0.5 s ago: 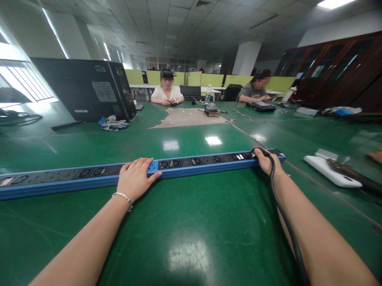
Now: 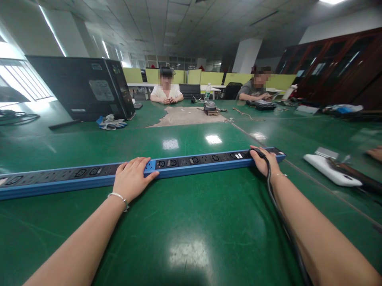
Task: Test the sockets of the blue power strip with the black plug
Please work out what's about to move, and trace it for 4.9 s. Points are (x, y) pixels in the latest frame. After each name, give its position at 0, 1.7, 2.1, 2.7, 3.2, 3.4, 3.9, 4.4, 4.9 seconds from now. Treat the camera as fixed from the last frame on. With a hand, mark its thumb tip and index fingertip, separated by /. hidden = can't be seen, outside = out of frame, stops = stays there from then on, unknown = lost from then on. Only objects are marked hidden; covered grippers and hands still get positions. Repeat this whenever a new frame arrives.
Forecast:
black plug with power cord: (254, 152) (264, 152) (265, 151) (263, 152) (263, 151) (263, 152) (263, 152) (257, 150) (255, 153)
right hand: (252, 152)/(249, 149) (262, 152)/(262, 150) (262, 152)/(261, 148) (265, 152)/(264, 148) (265, 152)/(265, 148) (264, 152)/(263, 149) (266, 149)/(267, 149) (257, 150)/(256, 146) (255, 152)/(253, 148)

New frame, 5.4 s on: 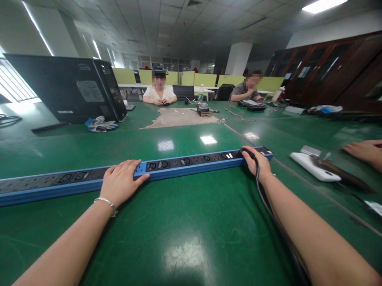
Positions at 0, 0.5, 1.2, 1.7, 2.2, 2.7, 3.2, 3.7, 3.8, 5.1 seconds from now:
black plug with power cord: (245, 152) (245, 153) (235, 149) (218, 153) (219, 157) (220, 156) (224, 150) (184, 158) (181, 158) (176, 162)
right hand: (243, 153)/(241, 149) (245, 152)/(243, 148) (238, 147)/(236, 143) (218, 152)/(215, 149) (216, 157)/(214, 151) (215, 155)/(215, 151) (228, 147)/(224, 144) (183, 154)/(182, 155) (180, 154)/(179, 156) (183, 176)/(178, 159)

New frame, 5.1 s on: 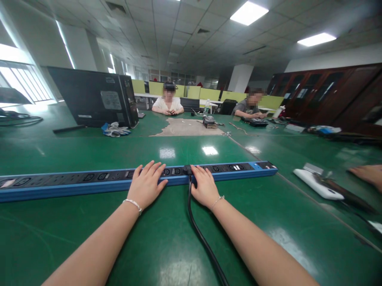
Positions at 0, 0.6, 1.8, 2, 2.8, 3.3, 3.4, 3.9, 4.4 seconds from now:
black plug with power cord: (188, 170) (188, 170) (186, 160) (155, 155) (150, 169) (152, 173) stops
left hand: (167, 180)/(166, 166) (183, 179)/(185, 169) (186, 163)/(185, 155) (159, 159)/(156, 152) (154, 172)/(154, 165) (157, 174)/(156, 168) (157, 174)/(155, 168) (158, 174)/(156, 167) (155, 169)/(153, 163)

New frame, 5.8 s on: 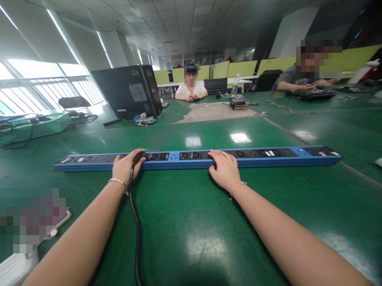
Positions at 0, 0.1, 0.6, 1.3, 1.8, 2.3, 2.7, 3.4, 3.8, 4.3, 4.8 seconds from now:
black plug with power cord: (139, 157) (140, 157) (139, 157) (150, 150) (168, 153) (170, 155) (171, 156) (172, 157) (171, 158) (171, 159) (207, 146)
left hand: (144, 158)/(144, 152) (144, 158)/(144, 152) (144, 159)/(143, 152) (153, 152)/(151, 145) (174, 153)/(170, 149) (176, 156)/(173, 151) (177, 157)/(176, 152) (177, 165)/(175, 151) (172, 166)/(171, 152) (172, 165)/(170, 153) (179, 167)/(173, 152)
right hand: (214, 165)/(208, 155) (214, 165)/(208, 155) (214, 165)/(208, 155) (214, 165)/(208, 155) (214, 165)/(208, 155) (214, 166)/(208, 155) (214, 166)/(208, 155) (187, 166)/(182, 151) (171, 161)/(166, 153) (174, 160)/(166, 153) (201, 147)/(199, 140)

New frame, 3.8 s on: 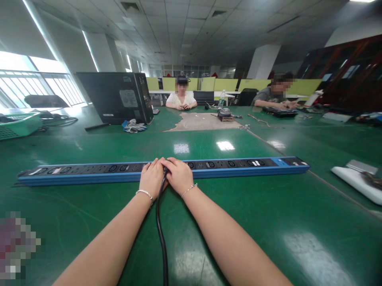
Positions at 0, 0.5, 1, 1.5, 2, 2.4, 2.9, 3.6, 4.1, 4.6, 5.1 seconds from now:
black plug with power cord: (165, 168) (166, 169) (202, 156) (205, 163) (204, 162) (203, 167) (203, 167) (204, 166) (250, 155) (245, 160) (244, 159)
left hand: (166, 176)/(165, 161) (166, 175)/(164, 162) (174, 177)/(167, 162) stops
right hand: (167, 171)/(161, 163) (169, 170)/(161, 162) (197, 158)/(195, 150) (201, 162)/(197, 155) (200, 163)/(197, 157) (200, 167)/(196, 160) (200, 166)/(196, 160) (201, 164)/(198, 158) (250, 155)/(248, 150) (247, 159)/(244, 154) (246, 159)/(243, 154)

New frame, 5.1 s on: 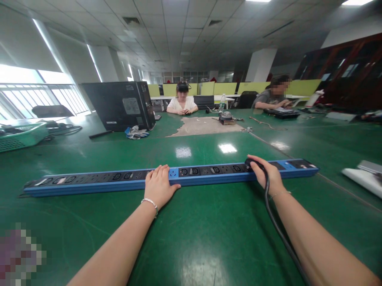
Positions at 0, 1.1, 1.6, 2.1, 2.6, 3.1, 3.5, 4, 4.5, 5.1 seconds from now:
black plug with power cord: (249, 163) (249, 166) (249, 166) (252, 167) (252, 167) (283, 162) (278, 162) (278, 163) (297, 159) (290, 163)
right hand: (251, 164)/(247, 158) (248, 167)/(245, 161) (247, 167)/(246, 160) (246, 166)/(247, 160) (246, 166)/(246, 162) (283, 160)/(280, 158) (278, 162)/(274, 160) (278, 163)/(275, 161) (302, 157)/(296, 155) (289, 163)/(287, 160)

